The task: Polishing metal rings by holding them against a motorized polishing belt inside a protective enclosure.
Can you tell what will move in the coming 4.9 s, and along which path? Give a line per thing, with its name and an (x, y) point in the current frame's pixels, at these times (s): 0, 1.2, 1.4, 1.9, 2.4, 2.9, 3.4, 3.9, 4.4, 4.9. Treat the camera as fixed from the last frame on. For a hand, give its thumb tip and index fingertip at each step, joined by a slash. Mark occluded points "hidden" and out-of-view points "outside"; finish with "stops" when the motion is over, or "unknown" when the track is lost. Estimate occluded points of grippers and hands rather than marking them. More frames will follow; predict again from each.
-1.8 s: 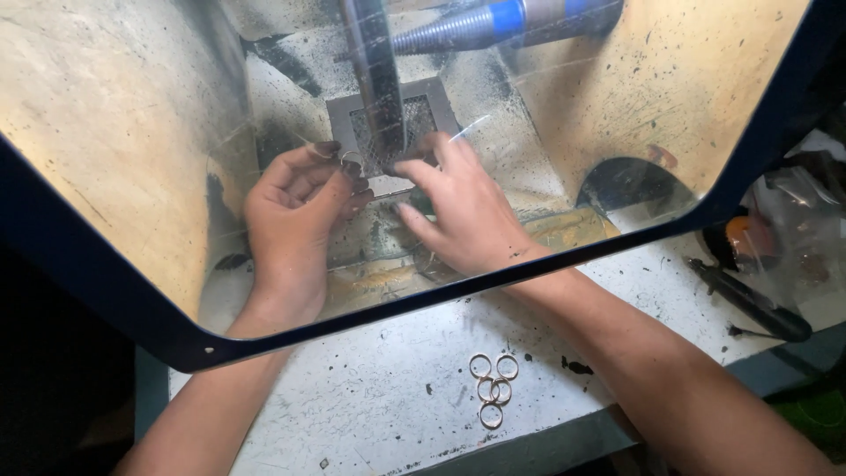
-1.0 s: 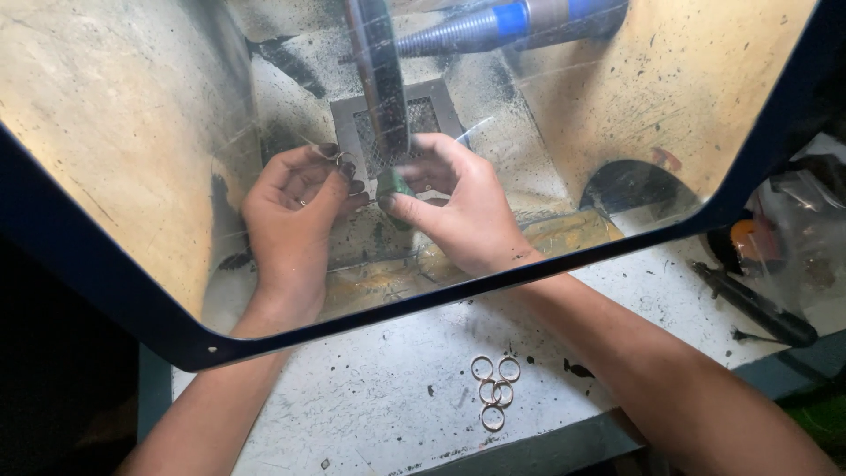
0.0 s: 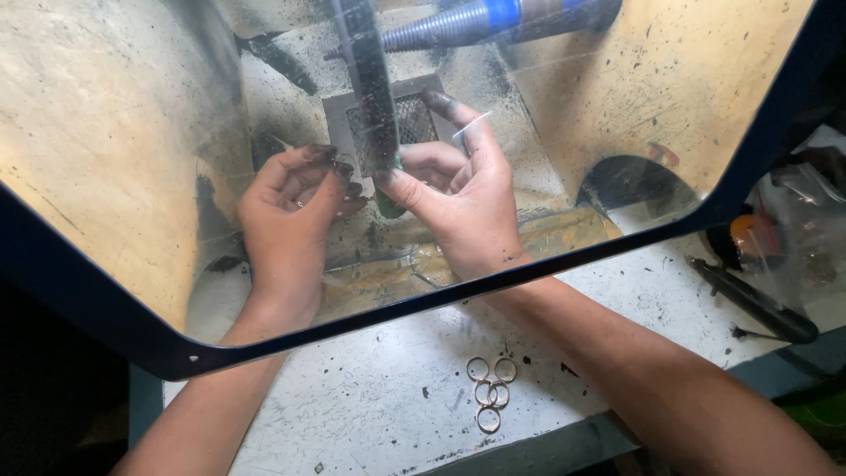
metal ring: (326, 159) (370, 188) (372, 186) (381, 170) stops
left hand: (341, 170)/(331, 151) (365, 182)/(355, 162) (371, 179)/(358, 160) (374, 165)/(358, 146) (375, 163)/(344, 141) (379, 165)/(343, 147) (378, 167)/(339, 150) (372, 167)/(336, 153) stops
right hand: (378, 178)/(428, 99) (392, 198)/(383, 184) (376, 191)/(372, 184) (383, 164)/(377, 163) (395, 162)/(386, 155) (385, 166)/(385, 148) (382, 166)/(383, 153) stops

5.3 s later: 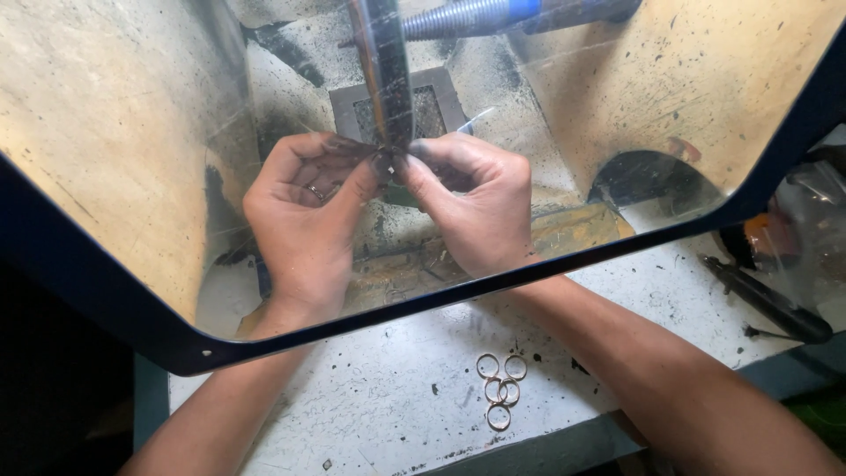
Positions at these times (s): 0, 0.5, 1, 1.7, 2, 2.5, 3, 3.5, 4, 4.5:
right hand: (391, 166)/(394, 147) (394, 163)/(397, 148) (394, 169)/(393, 158) (391, 175)/(389, 166) (398, 164)/(395, 159) (395, 163)/(394, 156) (394, 165)/(395, 152) (393, 162)/(395, 154) stops

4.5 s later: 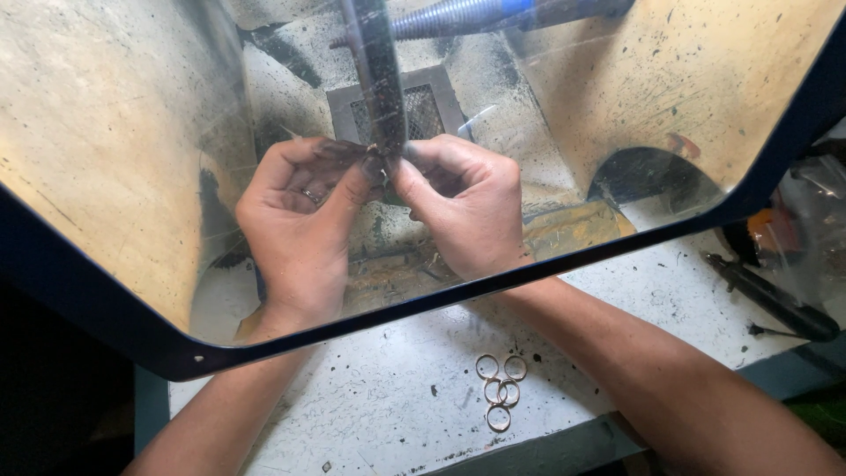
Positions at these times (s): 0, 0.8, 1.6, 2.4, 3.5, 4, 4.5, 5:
left hand: (375, 165)/(340, 150) (370, 164)/(339, 152) (373, 167)/(348, 152) (374, 169)/(364, 157) (381, 178)/(372, 168) (377, 174)/(367, 171) (386, 158)/(376, 146) (382, 160)/(376, 150)

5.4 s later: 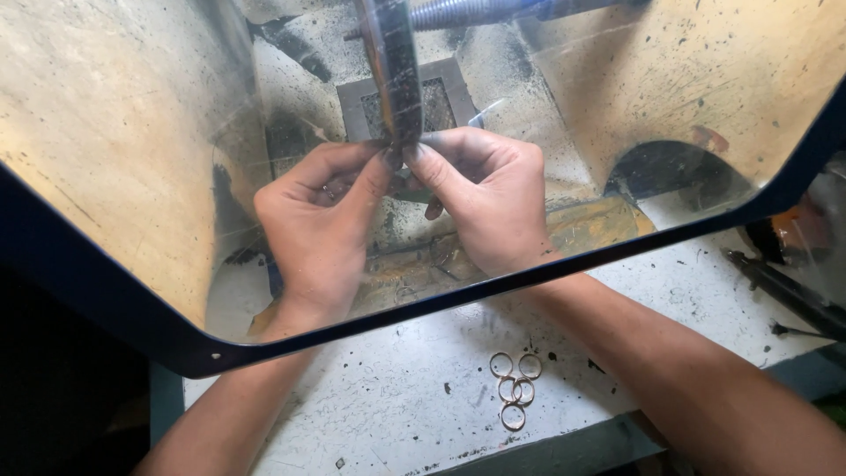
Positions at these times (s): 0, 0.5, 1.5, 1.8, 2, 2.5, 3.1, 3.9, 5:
left hand: (393, 154)/(387, 150) (389, 160)/(375, 138) (391, 157)/(363, 137) (389, 156)/(359, 135) (386, 160)/(354, 140) (391, 156)/(357, 139) (391, 157)/(349, 138) (375, 156)/(343, 142) (383, 163)/(337, 133)

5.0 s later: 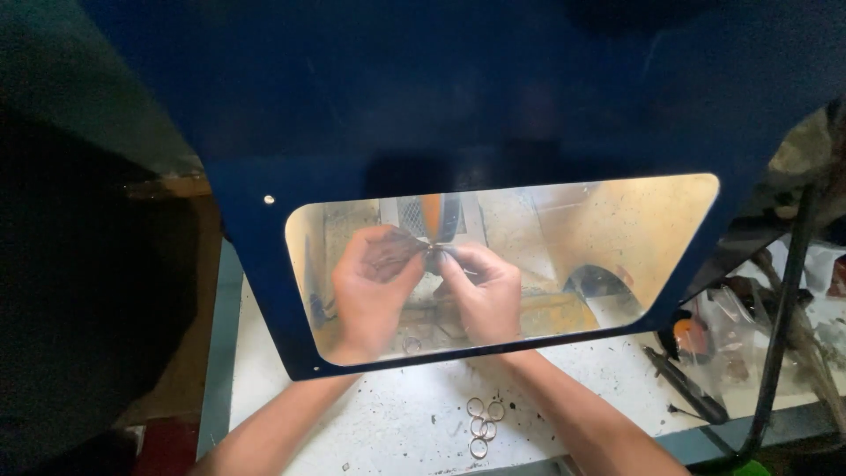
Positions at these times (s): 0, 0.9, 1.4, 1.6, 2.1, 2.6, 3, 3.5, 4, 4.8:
metal ring: (434, 249) (433, 249) (434, 251) (432, 252) (423, 255) (432, 269) (432, 258) (430, 251) (427, 250) (437, 264)
left hand: (425, 257)/(399, 232) (425, 247)/(395, 235) (432, 246)/(395, 246) (425, 245)/(389, 245) (418, 256)/(386, 251) (426, 271)/(407, 252) (422, 261)/(422, 256) (426, 248)/(428, 241) (424, 247)/(424, 239) (429, 267)/(421, 255)

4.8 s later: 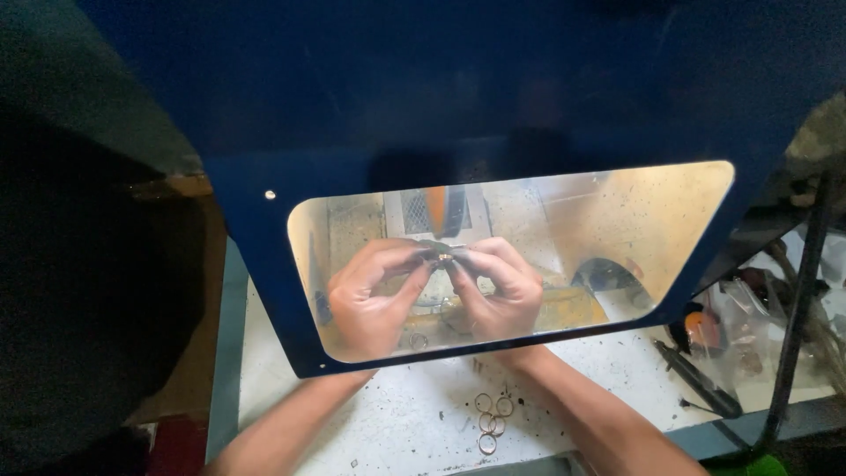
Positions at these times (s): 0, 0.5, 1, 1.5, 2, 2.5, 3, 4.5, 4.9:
metal ring: (443, 259) (440, 246) (440, 246) (435, 243) (440, 258) (443, 262) (436, 244) stops
left hand: (434, 262)/(426, 250) (434, 243)/(401, 237) (433, 246)/(399, 244) (428, 243)/(397, 242) (433, 262)/(404, 268) (435, 263)/(409, 271) (429, 247)/(399, 245) (427, 247)/(402, 247) (430, 246)/(406, 244)

